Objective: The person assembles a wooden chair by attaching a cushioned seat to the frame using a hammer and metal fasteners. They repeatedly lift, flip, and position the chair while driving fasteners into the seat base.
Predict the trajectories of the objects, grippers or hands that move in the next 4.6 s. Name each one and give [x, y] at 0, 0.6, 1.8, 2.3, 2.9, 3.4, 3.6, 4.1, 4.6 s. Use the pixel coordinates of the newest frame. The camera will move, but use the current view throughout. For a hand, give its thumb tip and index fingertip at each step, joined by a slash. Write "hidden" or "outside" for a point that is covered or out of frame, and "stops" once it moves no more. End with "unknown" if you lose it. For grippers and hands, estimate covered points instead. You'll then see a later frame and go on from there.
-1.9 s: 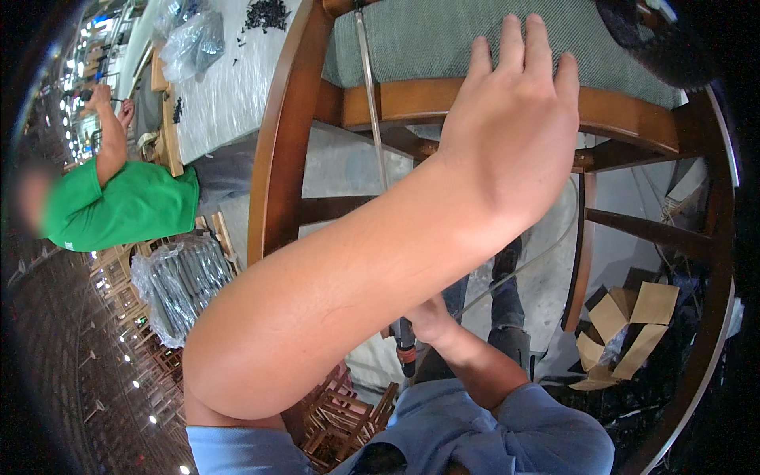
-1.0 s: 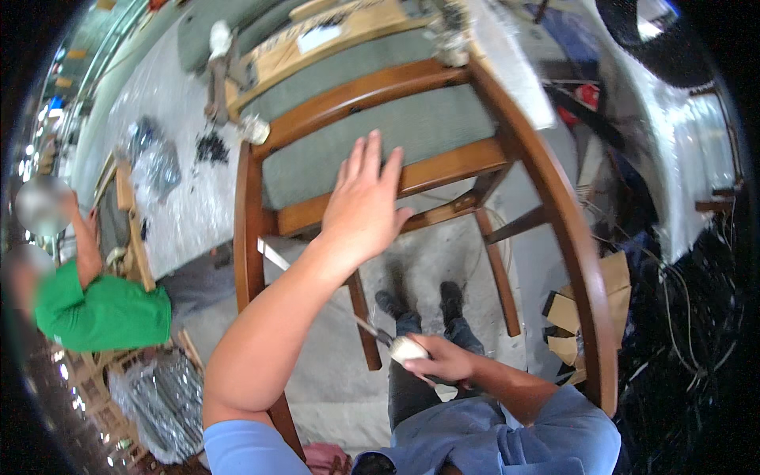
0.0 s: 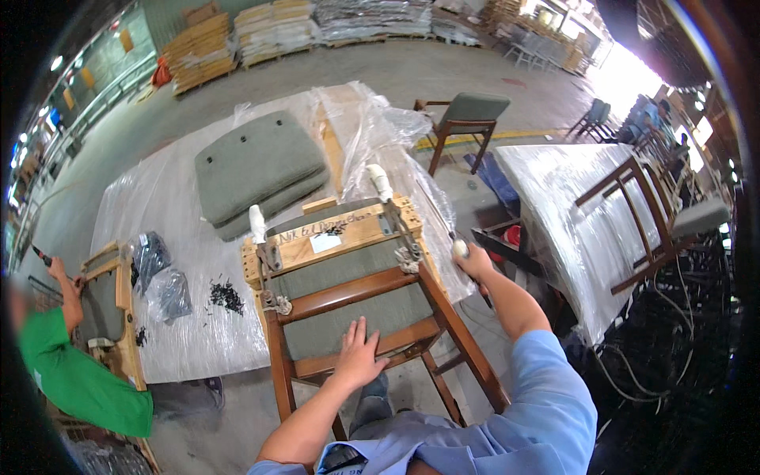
pneumatic screwdriver with long bit: [467, 258] [440, 239] stops
wooden chair with green backrest: [374, 348] [374, 348] [374, 348] [374, 348] [381, 339] [366, 340] [349, 332] [345, 333] [336, 339]
toggle clamp with white-wrapped handle: [264, 252] [264, 252] [252, 248] [261, 236] [266, 243] stops
toggle clamp with white-wrapped handle: [391, 211] [391, 211] [391, 175] [403, 181] [410, 195] stops
left hand: [386, 361]/[375, 332] [396, 358]/[384, 335] [249, 197]/[246, 197] [212, 207]/[239, 210] [259, 302]/[253, 307] [269, 328]/[259, 333] [263, 355]/[247, 347] [272, 363]/[255, 357] [268, 379]/[253, 379]
right hand: [455, 259]/[466, 254] [399, 174]/[408, 184] [371, 167]/[376, 169] [383, 166]/[384, 167] [407, 286]/[409, 290] [408, 297]/[417, 296] [463, 338]/[450, 336] outside [537, 458]/[533, 457]

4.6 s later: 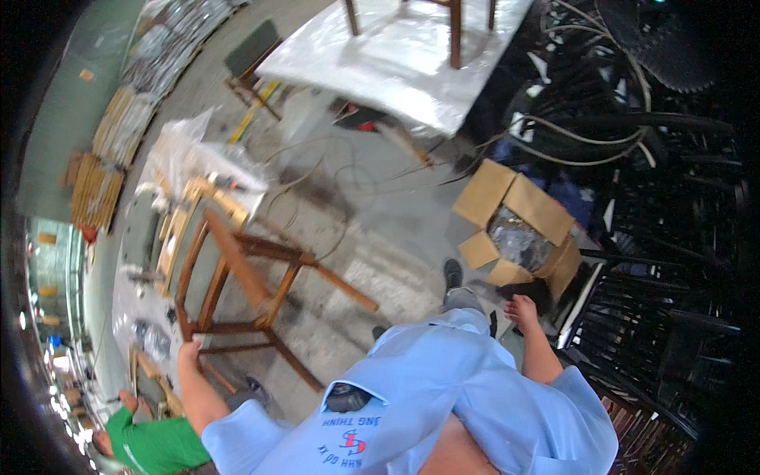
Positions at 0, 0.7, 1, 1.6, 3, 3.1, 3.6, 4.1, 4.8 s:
wooden chair with green backrest: [422, 14] [422, 14] outside outside outside outside outside stops
left hand: [198, 340]/[197, 347] [283, 126]/[280, 122] [332, 32]/[326, 26] outside [371, 16]/[371, 19] [345, 42]/[345, 44] [360, 226]/[361, 230] [339, 354]/[341, 351] [198, 365]/[208, 365]
right hand: [514, 297]/[513, 297] [471, 82]/[476, 81] [452, 1]/outside outside outside outside [385, 107]/[384, 110] [307, 194]/[313, 197] [238, 235]/[246, 233]

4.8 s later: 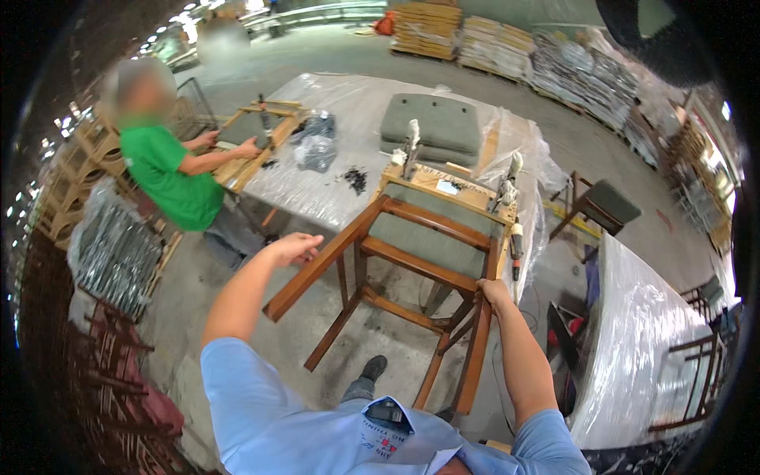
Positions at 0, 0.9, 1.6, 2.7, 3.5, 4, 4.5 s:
wooden chair with green backrest: [418, 265] [396, 327] outside hidden hidden hidden hidden
left hand: [323, 242]/[322, 251] [334, 297]/[330, 301] [359, 456]/[366, 445] [624, 403]/[633, 393] [656, 414]/[661, 407] [657, 427]/[662, 419] [659, 439]/[670, 422]
right hand: [477, 281]/[477, 286] [467, 348]/[469, 354] outside unknown

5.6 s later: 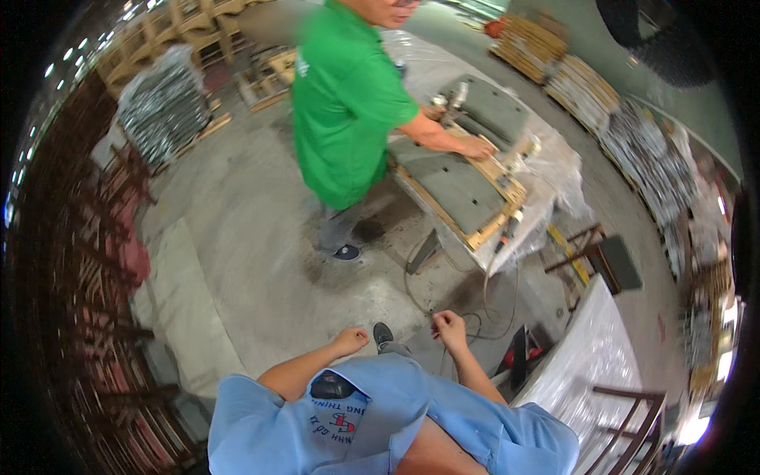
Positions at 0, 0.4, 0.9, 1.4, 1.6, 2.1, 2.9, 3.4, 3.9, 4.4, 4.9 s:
bare wooden chair frame: hidden [151, 442] [151, 442] [151, 442] [151, 442] [151, 442] [147, 436] [149, 435] [145, 427] [145, 418] [192, 382]
left hand: [366, 340]/[364, 339] [302, 339]/[302, 340] [245, 384]/[249, 386] [199, 396]/[205, 398] [185, 404]/[189, 406] [135, 391]/[139, 398] [103, 390]/[111, 398] [104, 388]/[104, 391] [91, 365]/[95, 375] [84, 315]/[87, 324] [109, 282]/[114, 287]
right hand: [436, 316]/[434, 319] [348, 255]/[350, 255] [291, 290]/[300, 292] [190, 282]/[196, 282] [129, 308]/[132, 307] [96, 384]/[97, 382] [175, 465]/[179, 471] [176, 466]/[180, 467] [175, 461]/[181, 467] [181, 463]/[186, 470] [252, 443]/[258, 452]

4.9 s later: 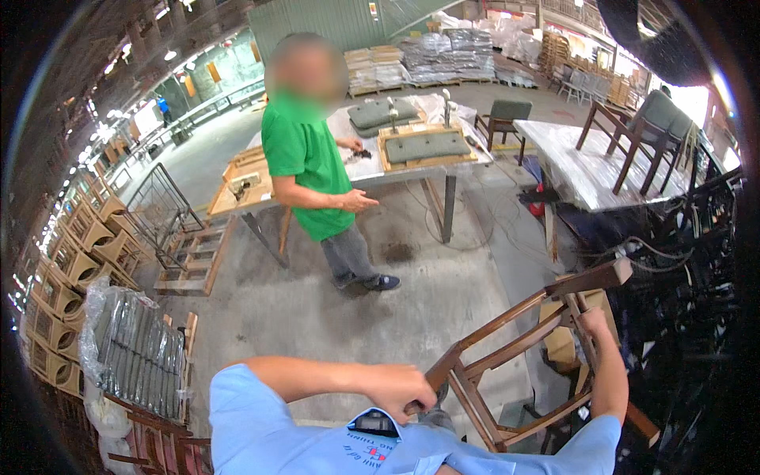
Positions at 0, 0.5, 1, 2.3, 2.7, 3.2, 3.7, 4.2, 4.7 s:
bare wooden chair frame: [522, 374] [491, 251] [492, 177] [465, 235] [453, 219] [438, 189] [435, 183] [435, 184] [429, 191]
left hand: [405, 422]/[418, 411] [402, 304]/[401, 280] [430, 186]/[432, 192] [439, 212]/[428, 214] [419, 197]/[411, 202] [397, 168]/[388, 173] [398, 161]/[389, 168] [398, 160]/[392, 165] [395, 156]/[389, 161]
right hand: [579, 321]/[585, 322] [539, 217]/[548, 221] [530, 147]/[538, 152] [499, 239]/[504, 243] [482, 227]/[488, 231] [468, 203]/[474, 206] [461, 193]/[466, 195] [461, 190]/[466, 192] [476, 188]/[481, 190]

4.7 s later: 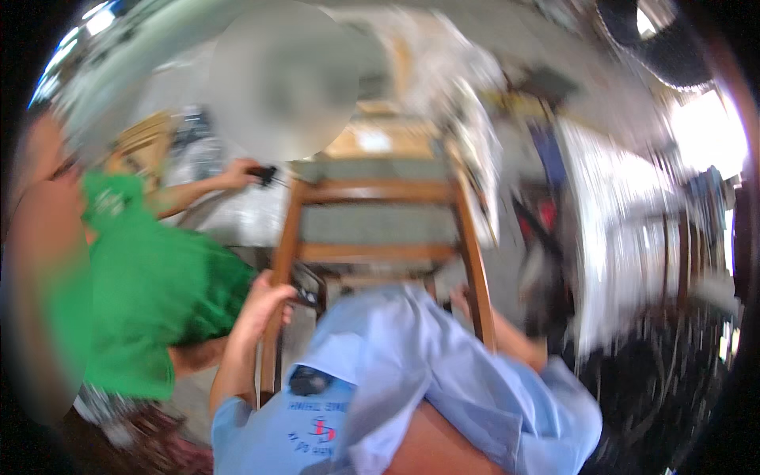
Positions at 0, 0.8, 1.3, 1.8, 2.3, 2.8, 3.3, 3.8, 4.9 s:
left hand: [297, 286]/[291, 273] [299, 274]/[293, 264] [301, 271]/[294, 269] [301, 268]/[296, 269] [297, 270]/[292, 270] [314, 235]/[300, 231] [318, 213]/[317, 224] stops
right hand: [450, 292]/[456, 298] [450, 297]/[454, 301] [453, 295]/[460, 303] [453, 299]/[459, 302] [449, 304]/[453, 304] [484, 214]/[493, 219] [364, 170]/[371, 149] [367, 174]/[370, 150] [340, 122]/[350, 111]

